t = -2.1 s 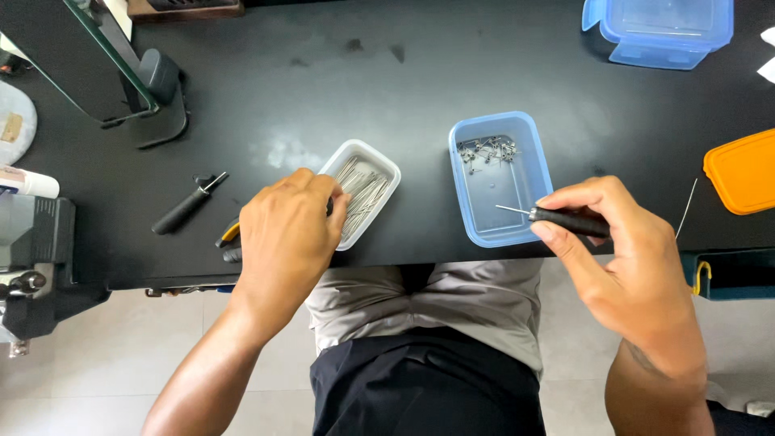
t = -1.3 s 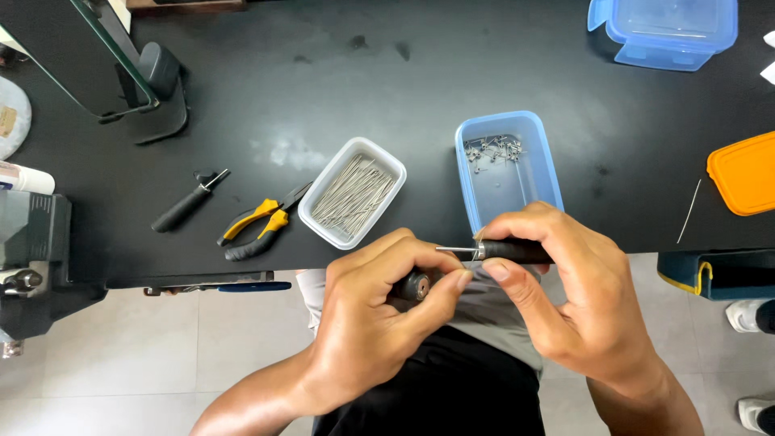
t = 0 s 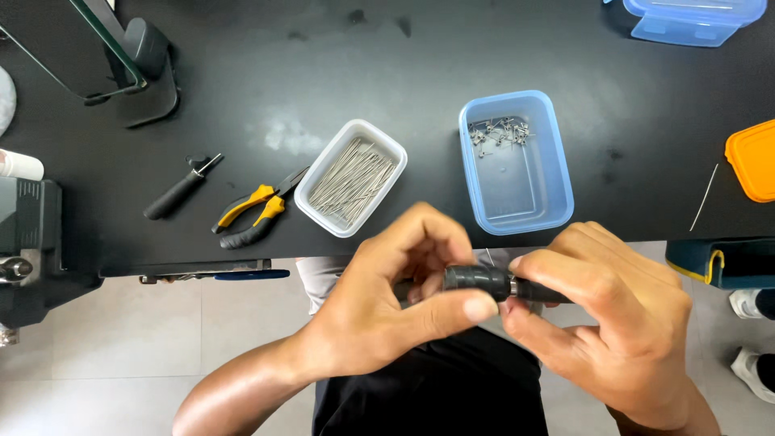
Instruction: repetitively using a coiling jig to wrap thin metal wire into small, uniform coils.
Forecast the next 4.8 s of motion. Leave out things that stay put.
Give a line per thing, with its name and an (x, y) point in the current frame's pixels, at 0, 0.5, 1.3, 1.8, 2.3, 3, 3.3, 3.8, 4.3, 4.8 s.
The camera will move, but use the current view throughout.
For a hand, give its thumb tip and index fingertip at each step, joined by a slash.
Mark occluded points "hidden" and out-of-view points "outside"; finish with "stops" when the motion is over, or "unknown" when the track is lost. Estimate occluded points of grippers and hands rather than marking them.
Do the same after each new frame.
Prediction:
black-handled coiling mandrel: (542, 291) (539, 296) (539, 296) (524, 295) (547, 240) (603, 248) (603, 250) (622, 255) (625, 265) (636, 290)
black cylindrical winding cap: (476, 282) (474, 292) (464, 304) (462, 295) (487, 206) (550, 190) (553, 191) (571, 193) (574, 201) (582, 241)
yellow and black pliers: (262, 205) (262, 205) (262, 205) (262, 205) (237, 207) (466, 285) (470, 292) (488, 290) (493, 306) (485, 338)
thin metal wire: (492, 259) (496, 242) (511, 320) (486, 325) (489, 257) (528, 242) (531, 245) (546, 246) (556, 252) (565, 283)
left hand: (477, 290)/(455, 273) (473, 315)/(476, 278) (465, 327)/(468, 283) (427, 295)/(432, 264) (250, 217)/(245, 175) (454, 271)/(476, 246) (465, 274)/(479, 246) (470, 275)/(485, 246) (481, 283)/(497, 252) (493, 341)/(508, 306)
right hand: (500, 284)/(524, 268) (500, 288)/(522, 268) (523, 312)/(513, 264) (516, 300)/(474, 265) (530, 232)/(513, 198) (586, 230)/(582, 190) (590, 231)/(586, 192) (608, 237)/(603, 192) (611, 248)/(607, 204) (621, 288)/(619, 235)

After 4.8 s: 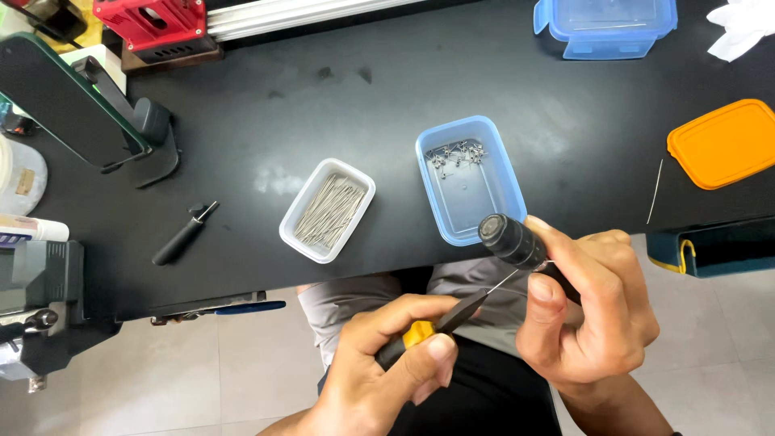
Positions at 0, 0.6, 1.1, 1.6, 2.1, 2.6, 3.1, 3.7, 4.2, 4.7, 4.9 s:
black-handled coiling mandrel: (561, 280) (548, 272) (545, 266) (463, 270) (477, 283) (480, 297) (505, 281) (518, 222) (460, 241) (476, 262) (479, 271)
black cylindrical winding cap: (511, 241) (496, 225) (493, 222) (404, 274) (429, 281) (425, 293) (427, 286) (387, 280) (357, 275) (377, 294) (384, 299)
yellow and black pliers: (421, 333) (435, 318) (347, 297) (211, 233) stops
thin metal wire: (504, 281) (489, 268) (484, 267) hidden hidden hidden (461, 283) hidden hidden hidden hidden
thin metal wire: hidden hidden hidden hidden hidden hidden hidden hidden (416, 252) (433, 274) (437, 285)
left hand: (447, 341)/(463, 309) (454, 315)/(451, 277) (361, 281)/(356, 244) (343, 246)/(337, 256) (432, 301)/(434, 266) (430, 301)/(434, 271) (436, 309)/(443, 271) (329, 209)/(316, 214) (405, 264)/(396, 279) (422, 285)/(414, 292) (419, 299)/(416, 282)
right hand: (543, 278)/(545, 233) (527, 269)/(531, 227) (522, 257)/(521, 219) (459, 264)/(426, 256) (476, 282)/(443, 263) (482, 291)/(444, 271) (487, 292)/(484, 275) (494, 224)/(500, 212) (438, 253)/(448, 226) (457, 275)/(461, 249) (439, 290)/(468, 259)

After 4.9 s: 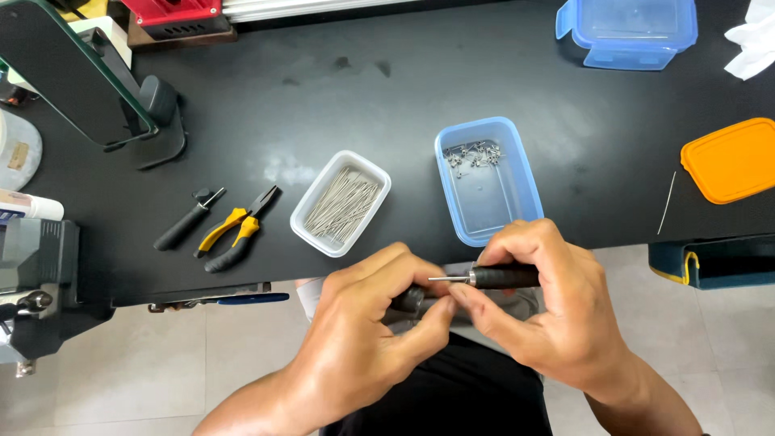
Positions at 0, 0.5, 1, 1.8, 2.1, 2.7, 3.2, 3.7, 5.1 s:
black-handled coiling mandrel: (504, 276) (503, 283) (525, 288) (500, 306) (507, 298) (510, 292) (517, 292) (541, 226) (489, 264)
black cylindrical winding cap: (409, 299) (444, 281) (461, 292) (439, 300) (448, 304) (448, 306) (445, 295) (320, 212) (390, 290)
thin metal wire: (461, 288) (471, 278) (498, 302) (459, 261) (475, 321) (467, 283) (475, 303) hidden hidden
left hand: (445, 302)/(442, 284) (423, 241)/(425, 282) (452, 306)/(463, 282) (448, 317)/(438, 286) (453, 322)/(456, 274) (456, 317)/(452, 301) (453, 312)/(461, 281) (334, 204)/(321, 208) (436, 287)/(429, 283)
right hand: (461, 293)/(494, 263) (469, 288)/(482, 263) (493, 306)/(497, 256) (499, 303)/(456, 288) (498, 301)/(456, 271) (506, 309)/(463, 299) (503, 305)/(495, 278) (517, 227)/(523, 214) (458, 277)/(469, 255)

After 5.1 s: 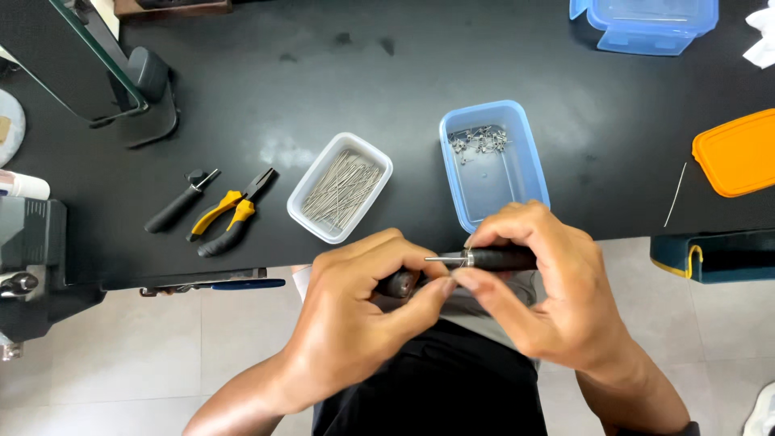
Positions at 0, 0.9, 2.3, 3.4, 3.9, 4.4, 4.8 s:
black-handled coiling mandrel: (500, 258) (499, 287) (507, 285) (537, 214) (495, 212) (474, 234) (487, 255)
black cylindrical winding cap: (397, 283) (443, 291) (448, 286) hidden (326, 200) (370, 262) (386, 280)
thin metal wire: (459, 270) (466, 316) (481, 284) hidden hidden hidden hidden
thin metal wire: hidden hidden hidden hidden hidden (435, 242) (445, 265)
left hand: (445, 281)/(438, 277) (446, 302)/(454, 273) (451, 294)/(460, 261) (350, 192)/(334, 183) (335, 188)/(327, 197) (426, 256)/(418, 261) (432, 276)/(432, 264)
right hand: (468, 271)/(480, 248) (489, 297)/(449, 268) (506, 290)/(464, 264) (513, 218)/(522, 203) (474, 216)/(479, 205) (454, 245)/(461, 218) (457, 267)/(470, 243)

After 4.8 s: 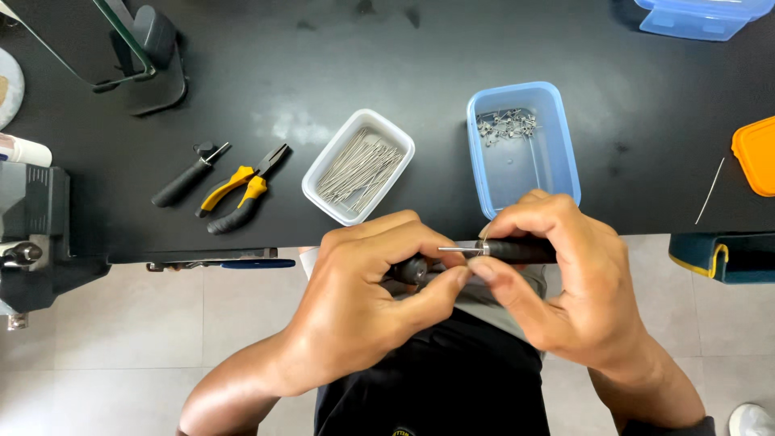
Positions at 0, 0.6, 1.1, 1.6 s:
black-handled coiling mandrel: (516, 249) (535, 262) (521, 288) (532, 287)
black cylindrical winding cap: (408, 271) (469, 264) (470, 286) (471, 282)
thin metal wire: (472, 259) (498, 209) (478, 236) (488, 239)
left hand: (458, 269)/(458, 257) (457, 262)/(442, 277) (458, 278)/(445, 296) (467, 282)/(451, 301)
right hand: (483, 261)/(497, 236) (499, 269)/(510, 240) (515, 286)/(484, 265) (525, 288)/(491, 267)

